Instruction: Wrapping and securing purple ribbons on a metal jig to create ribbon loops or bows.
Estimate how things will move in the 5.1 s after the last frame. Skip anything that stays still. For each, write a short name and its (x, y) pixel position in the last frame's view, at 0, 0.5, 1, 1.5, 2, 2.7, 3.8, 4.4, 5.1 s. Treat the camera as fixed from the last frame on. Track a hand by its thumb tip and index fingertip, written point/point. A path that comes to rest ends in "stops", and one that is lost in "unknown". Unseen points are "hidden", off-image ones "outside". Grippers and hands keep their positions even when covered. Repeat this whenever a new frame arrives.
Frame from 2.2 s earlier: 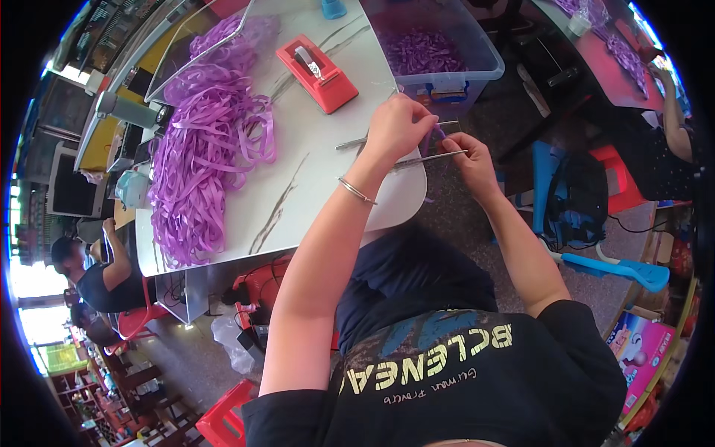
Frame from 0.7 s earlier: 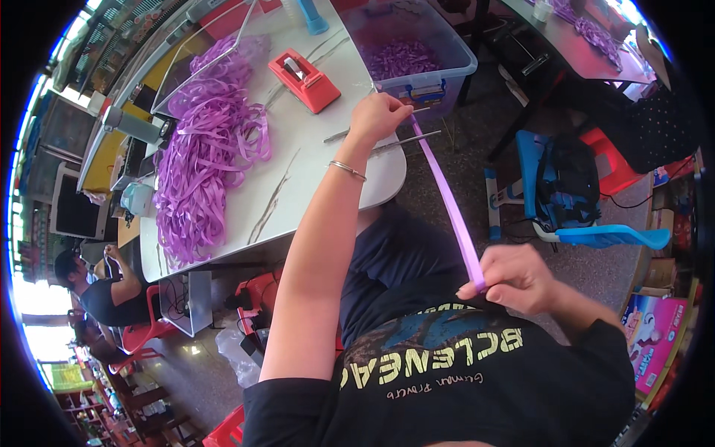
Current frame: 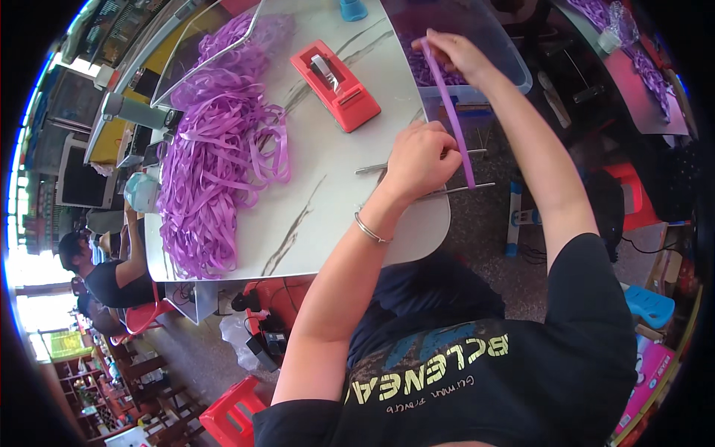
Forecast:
purple ribbon: (450, 112) (467, 175) (474, 187) (467, 164) (467, 168) (470, 176) (466, 178) (464, 178) (469, 187)
left hand: (452, 153)/(451, 152) (462, 151)/(456, 147) (459, 149)/(455, 148) (454, 136)/(449, 132) (460, 147)/(453, 147) (463, 163)/(465, 158) (456, 192)/(467, 207) (464, 196)/(464, 220) (462, 201)/(472, 198)
right hand: (427, 35)/(414, 49) (473, 215)/(462, 222) (505, 222)/(486, 214) (459, 126)/(448, 132) (472, 191)/(469, 192) (471, 193)/(470, 200) (383, 76)/(374, 78) (357, 88)/(359, 90) (371, 97)/(389, 93)

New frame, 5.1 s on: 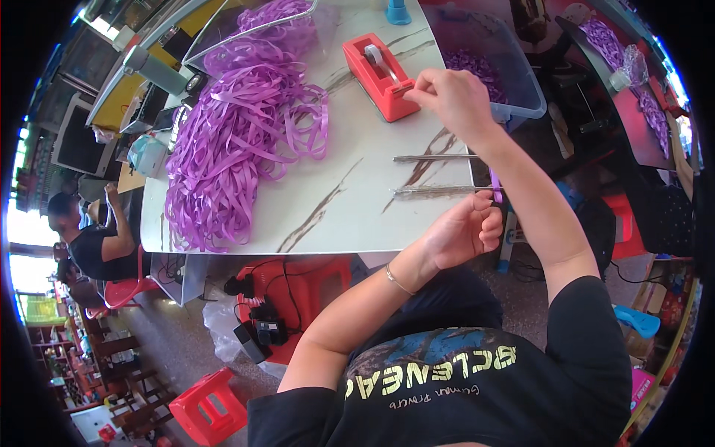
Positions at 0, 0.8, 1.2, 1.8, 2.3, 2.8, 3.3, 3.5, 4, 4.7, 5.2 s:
purple ribbon: (496, 187) (495, 184) (493, 178) (493, 179) (493, 179) (494, 179) (493, 180) (494, 180) (492, 167) (493, 179) (497, 175)
left hand: (489, 199)/(497, 197) (489, 206)/(496, 196) (489, 209)/(498, 196) (488, 209)/(503, 197) (488, 212)/(501, 196) (488, 212)/(500, 196) (486, 211)/(501, 195) (487, 211)/(502, 195) (487, 211)/(501, 195) (488, 211)/(499, 198) (492, 204)/(509, 214)
right hand: (415, 95)/(431, 95) (495, 176)/(503, 167) (499, 164)/(512, 165) (489, 170)/(470, 169) (498, 166)/(490, 176) (501, 170)/(497, 182) (486, 173)/(478, 180) (482, 173)/(471, 182) (493, 170)/(505, 181) (488, 175)/(477, 176) (496, 160)/(478, 167)

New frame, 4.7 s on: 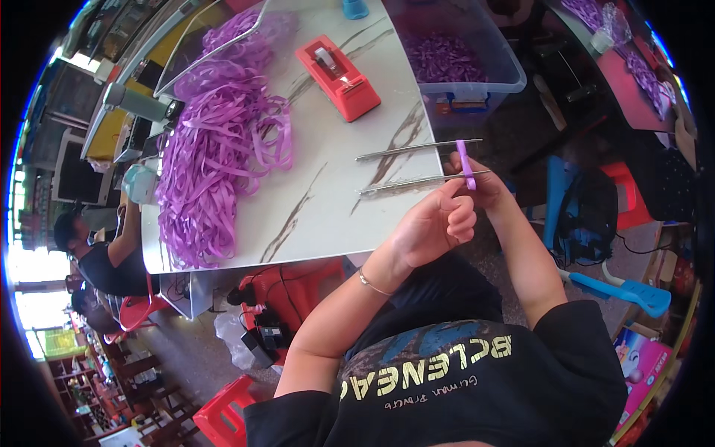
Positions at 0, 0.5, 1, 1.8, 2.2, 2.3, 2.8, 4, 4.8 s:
purple ribbon: (466, 164) (466, 160) (515, 151) (476, 39) (479, 52) (474, 53) hidden hidden hidden
purple ribbon: hidden hidden hidden hidden (314, 157) (325, 162) (322, 167) (324, 169) (475, 250)
left hand: (456, 201)/(469, 185) (460, 193)/(482, 201) (288, 162)/(293, 148) (255, 116)/(250, 110) (311, 182)/(305, 173) (332, 196)/(328, 185) (335, 205)/(332, 195) (333, 211)/(331, 201) (459, 247)/(479, 227)
right hand: (464, 160)/(453, 163) (466, 144)/(450, 154) (514, 140)/(500, 142) (473, 35)/(471, 36) (473, 51)/(468, 47) (471, 50)/(471, 46) (443, 172)/(436, 177) (393, 212)/(391, 211) (542, 185)/(526, 175)

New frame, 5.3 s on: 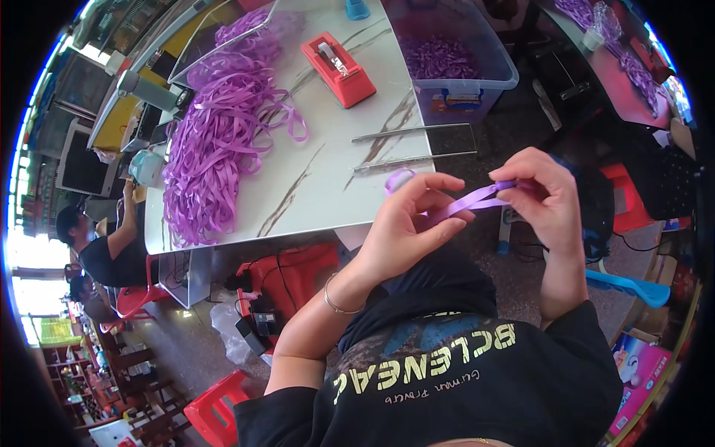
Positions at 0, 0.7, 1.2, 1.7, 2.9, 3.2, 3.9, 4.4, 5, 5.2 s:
purple ribbon: (471, 200) (505, 179) (498, 166) (474, 151) (428, 155) (473, 165) (470, 181) (488, 167) (450, 134) (454, 143)
left hand: (459, 220)/(455, 182) (489, 177)/(493, 188) (498, 177)/(496, 181) (416, 113)/(432, 122) (328, 112)/(337, 116) (380, 163)/(383, 171) (461, 181)/(460, 182) (444, 114)/(446, 112) (445, 121)/(441, 118) (448, 126)/(440, 122)
right hand: (502, 194)/(498, 178) (506, 182)/(500, 166) (486, 204)/(479, 190) (493, 234)/(490, 231) (495, 240)/(495, 234) (546, 188)/(555, 163) (486, 179)/(474, 189) (507, 145)/(502, 153) (455, 145)/(449, 145) (458, 161)/(451, 161)

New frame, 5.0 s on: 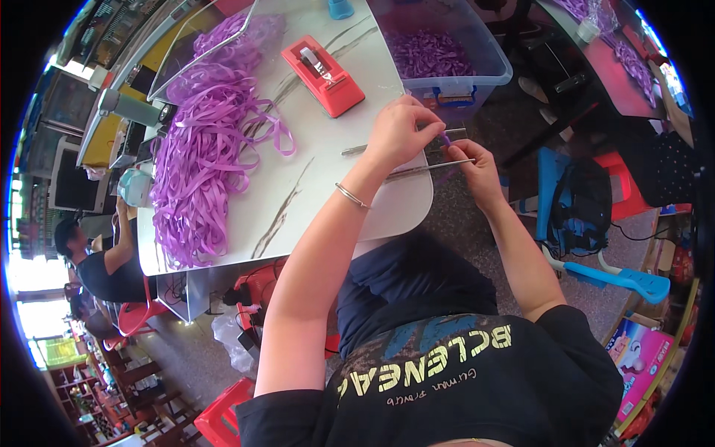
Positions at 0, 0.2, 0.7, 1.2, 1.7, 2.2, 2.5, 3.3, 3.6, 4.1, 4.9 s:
purple ribbon: (445, 139) (448, 148) (458, 217) (467, 234) (463, 86) (454, 150) (450, 175) (448, 150) stops
left hand: (439, 126)/(434, 123) (442, 130)/(433, 126) (436, 125)/(430, 123) (435, 124)/(427, 123) (435, 131)/(434, 131) (433, 135)/(435, 132) (431, 131)/(436, 131) (429, 126)/(430, 124) (440, 132)/(434, 130) (439, 148)/(440, 142) (440, 190)/(449, 175)
right hand: (450, 150)/(443, 150) (453, 166)/(446, 166) (474, 314)/(470, 309) (480, 335)/(474, 328) outside/(444, 5) (424, 108)/(418, 119) (462, 225)/(453, 229) (440, 125)/(432, 133) (452, 170)/(450, 176) (454, 173)/(449, 180) (458, 173)/(461, 189)

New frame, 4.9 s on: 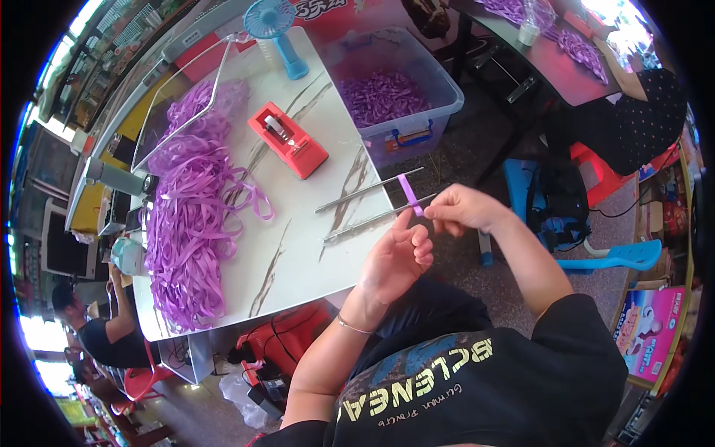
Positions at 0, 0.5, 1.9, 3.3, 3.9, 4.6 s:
right hand: (424, 209)/(430, 222) (299, 128)/(306, 133) (317, 147)/(326, 144) (428, 159)/(433, 170) (415, 188)/(406, 197) (410, 185)/(415, 198)

